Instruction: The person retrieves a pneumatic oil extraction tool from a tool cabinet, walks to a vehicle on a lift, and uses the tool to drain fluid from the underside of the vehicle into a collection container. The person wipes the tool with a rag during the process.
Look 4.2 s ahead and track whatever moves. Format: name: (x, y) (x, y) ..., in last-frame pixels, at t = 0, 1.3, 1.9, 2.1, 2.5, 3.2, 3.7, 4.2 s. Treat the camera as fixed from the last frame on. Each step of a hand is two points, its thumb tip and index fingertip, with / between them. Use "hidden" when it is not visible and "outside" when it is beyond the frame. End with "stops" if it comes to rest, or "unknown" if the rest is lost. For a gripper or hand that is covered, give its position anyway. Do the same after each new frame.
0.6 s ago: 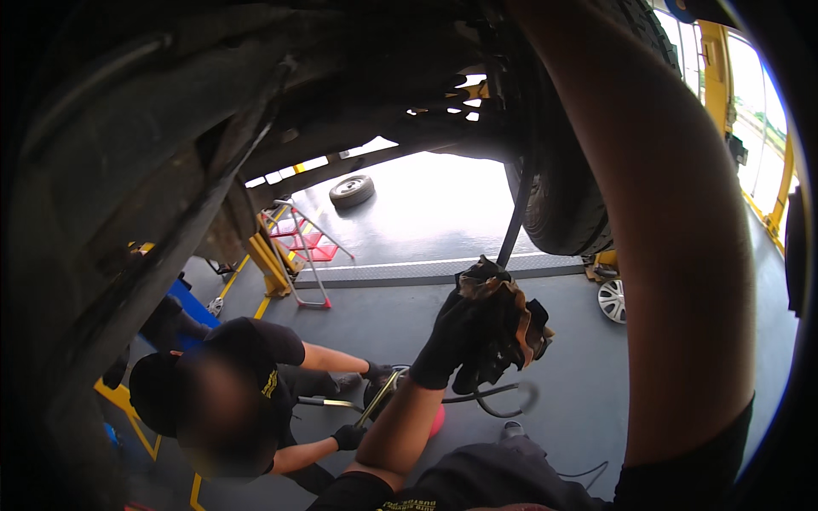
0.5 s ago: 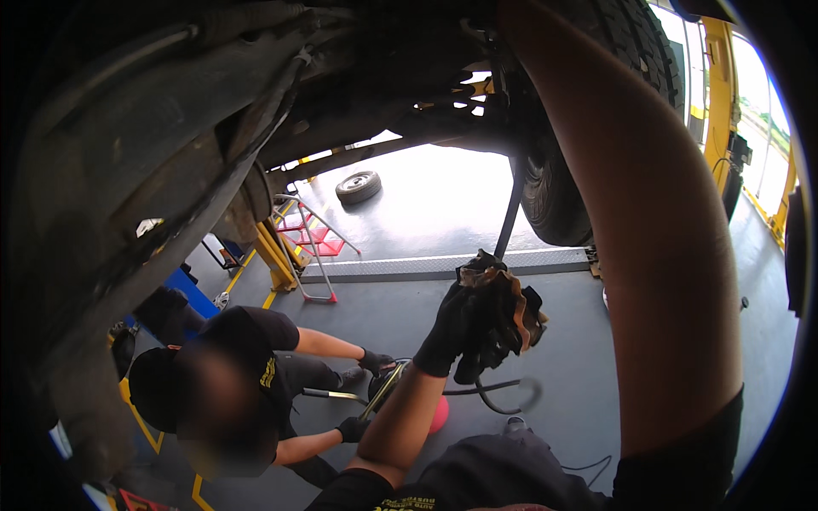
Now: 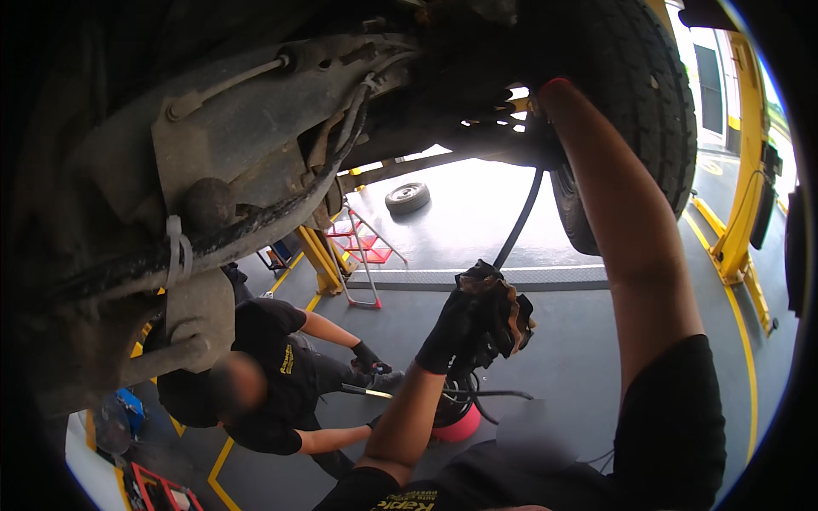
dirty dark rag: (498, 317) (480, 281) (527, 301) (553, 329) (601, 327) (589, 296) (607, 304) (643, 281)
metal wand tool with black hose: (524, 215) (555, 236) (592, 347) (603, 359) (646, 306) (582, 172) (524, 100) (500, 66)
left hand: (494, 281)/(504, 282) (443, 266)/(451, 250) (489, 282)/(496, 264) (527, 313)/(536, 300) (585, 305)/(585, 305) (565, 292)/(573, 291) (608, 320)/(599, 318) (665, 288)/(653, 283)
right hand: (514, 30)/(519, 17) (540, 280)/(554, 280) (603, 384)/(608, 375) (620, 388)/(630, 376) (655, 313)/(657, 316) (596, 174)/(595, 184) (533, 106)/(534, 116) (502, 82)/(505, 77)

